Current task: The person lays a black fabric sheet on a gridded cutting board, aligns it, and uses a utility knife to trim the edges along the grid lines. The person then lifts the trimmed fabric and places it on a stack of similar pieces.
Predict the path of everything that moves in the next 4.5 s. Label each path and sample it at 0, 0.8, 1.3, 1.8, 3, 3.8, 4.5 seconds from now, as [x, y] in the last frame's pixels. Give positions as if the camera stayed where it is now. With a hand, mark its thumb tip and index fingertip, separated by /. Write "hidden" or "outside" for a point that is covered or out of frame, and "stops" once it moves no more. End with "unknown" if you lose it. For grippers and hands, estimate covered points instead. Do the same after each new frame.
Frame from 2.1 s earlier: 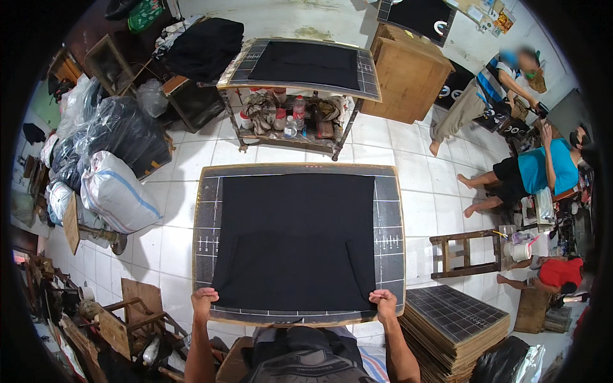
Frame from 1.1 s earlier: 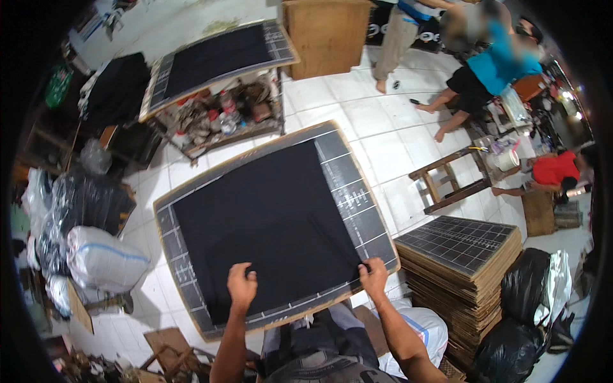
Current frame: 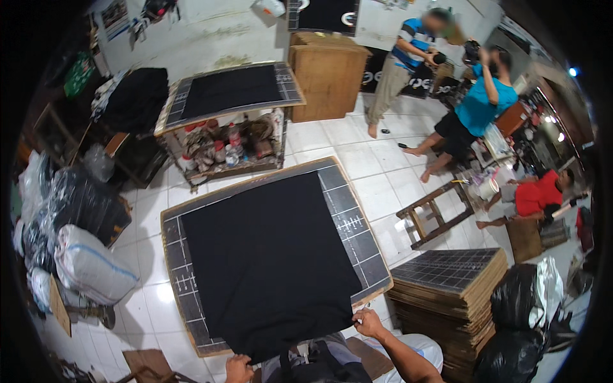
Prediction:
black fabric sheet: [270, 262] [268, 261] [277, 254] [279, 248] [288, 252] stops
left hand: [249, 367]/[249, 361] [272, 348]/[272, 344] [344, 274]/[349, 271] [348, 275]/[352, 274] [350, 268]/[349, 265] [352, 273]/[350, 268] [353, 272]/[351, 271]
right hand: [356, 324]/[354, 321] [353, 320]/[358, 312] [351, 290]/[354, 289] [349, 286]/[358, 282] [357, 284]/[365, 280] [358, 284]/[367, 279] [335, 298]/[344, 285]

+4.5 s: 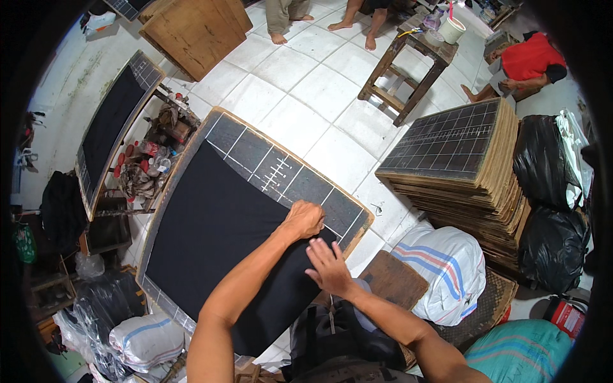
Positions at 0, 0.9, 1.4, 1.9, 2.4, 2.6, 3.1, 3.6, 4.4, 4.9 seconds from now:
left hand: [319, 222]/[315, 222] [307, 217]/[303, 216] [300, 212]/[299, 212] [300, 213]/[297, 211] [294, 208]/[292, 207] [293, 208]/[293, 208] [303, 214]/[305, 209] [290, 206]/[296, 203] [282, 203]/[289, 198] [280, 201]/[285, 196]
right hand: [312, 266]/[314, 246] [302, 265]/[304, 237] [311, 260]/[311, 232] [306, 268]/[302, 242] [317, 259]/[317, 230] [300, 269]/[295, 241] [304, 260]/[298, 233] [308, 254]/[306, 226] unknown

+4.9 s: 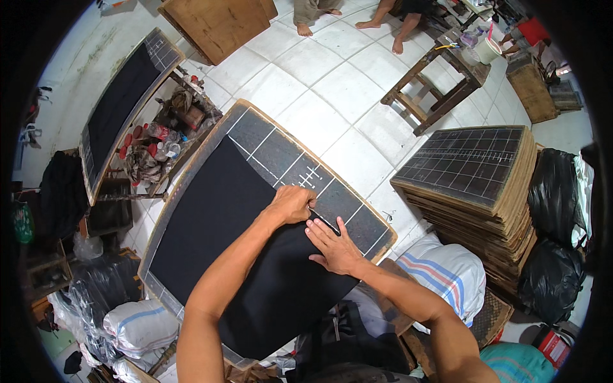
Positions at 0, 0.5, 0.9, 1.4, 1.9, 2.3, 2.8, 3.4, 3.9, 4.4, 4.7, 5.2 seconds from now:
left hand: [303, 210]/[308, 205] [299, 204]/[304, 201] [297, 201]/[303, 197] [296, 201]/[302, 196] [292, 197]/[298, 192] [289, 195]/[295, 190] [287, 192]/[291, 186] [281, 188]/[287, 184] [277, 185]/[283, 180] [275, 182]/[279, 177] [270, 181]/[274, 174] [265, 177]/[270, 171]
right hand: [312, 258]/[308, 231] [300, 255]/[298, 226] [305, 254]/[300, 225] [302, 251]/[296, 222] [290, 250]/[287, 220] [289, 247]/[288, 217] [283, 245]/[282, 215] [285, 241]/[281, 210] [277, 239]/[273, 208] [274, 231]/[272, 200] [269, 232]/[269, 199] [262, 228]/[259, 197]

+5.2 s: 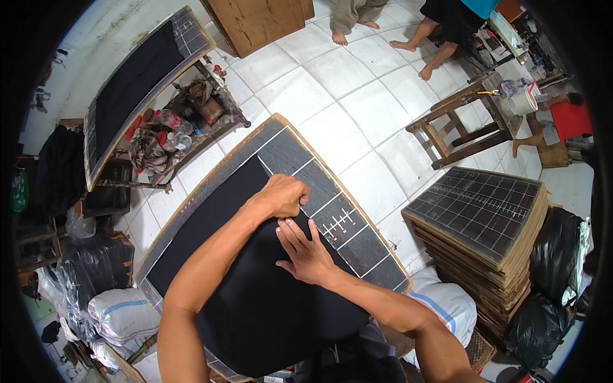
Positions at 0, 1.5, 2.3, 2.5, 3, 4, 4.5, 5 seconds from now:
black fabric sheet: [259, 271] [258, 270] [257, 265] [256, 265] [253, 264] [247, 269] stops
left hand: [291, 207]/[297, 201] [280, 192]/[285, 186] [267, 179]/[273, 174] [264, 179]/[269, 170] [260, 164]/[258, 152] [241, 171]/[236, 173] [242, 171]/[238, 173] [228, 187]/[223, 188]
right hand: [280, 262]/[281, 228] [263, 247]/[265, 212] [255, 234]/[260, 200] [256, 232]/[259, 198] [258, 211]/[256, 182] [257, 153]/[259, 142] [274, 228]/[268, 194] [253, 199]/[259, 160]

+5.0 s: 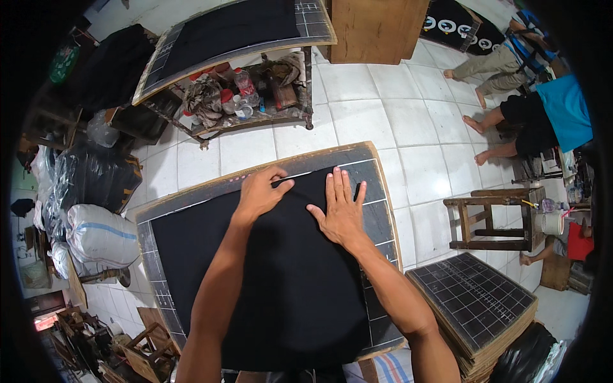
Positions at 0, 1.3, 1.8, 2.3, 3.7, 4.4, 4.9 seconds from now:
black fabric sheet: [269, 268] [254, 278] [244, 280] [238, 279] [229, 286] [220, 284] [222, 276]
left hand: [291, 182]/[283, 180] [224, 210]/[211, 194] [192, 212]/[190, 207] [159, 221]/[152, 218] [177, 262]/[175, 266] [174, 253]/[167, 253] [163, 225]/[157, 222]
right hand: [310, 206]/[333, 173] [300, 215]/[314, 176] [283, 243]/[291, 207] [281, 254]/[285, 218] [163, 215]/[161, 207] [160, 222]/[158, 216] [200, 258]/[188, 234]

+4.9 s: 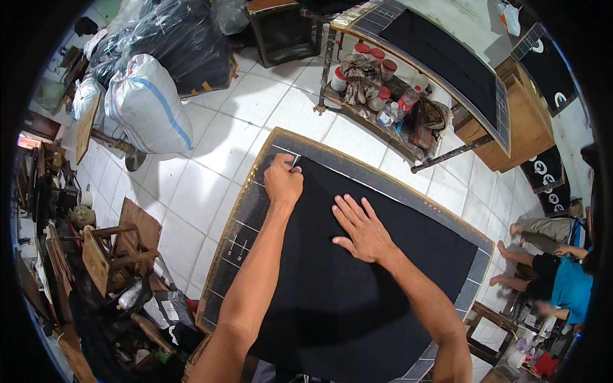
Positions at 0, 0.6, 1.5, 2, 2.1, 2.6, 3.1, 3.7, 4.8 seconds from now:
black fabric sheet: [349, 273] [352, 277] [355, 284] [356, 281] [353, 279] [347, 274] [349, 275] [350, 277] [353, 284]
left hand: [297, 169]/[290, 160] [301, 160]/[296, 149] [290, 154]/[288, 146] [295, 156]/[291, 149] [296, 154]/[290, 149] [290, 180]/[284, 169] [290, 181]/[285, 171] [292, 180]/[286, 171] [295, 189]/[285, 180]
right hand: [334, 240]/[335, 207] [338, 222]/[338, 187] [439, 241]/[460, 243] [332, 235]/[355, 207] [308, 207]/[321, 179] [306, 165]/[303, 157] [304, 159]/[303, 154] [307, 179]/[306, 156] [306, 184]/[306, 158]

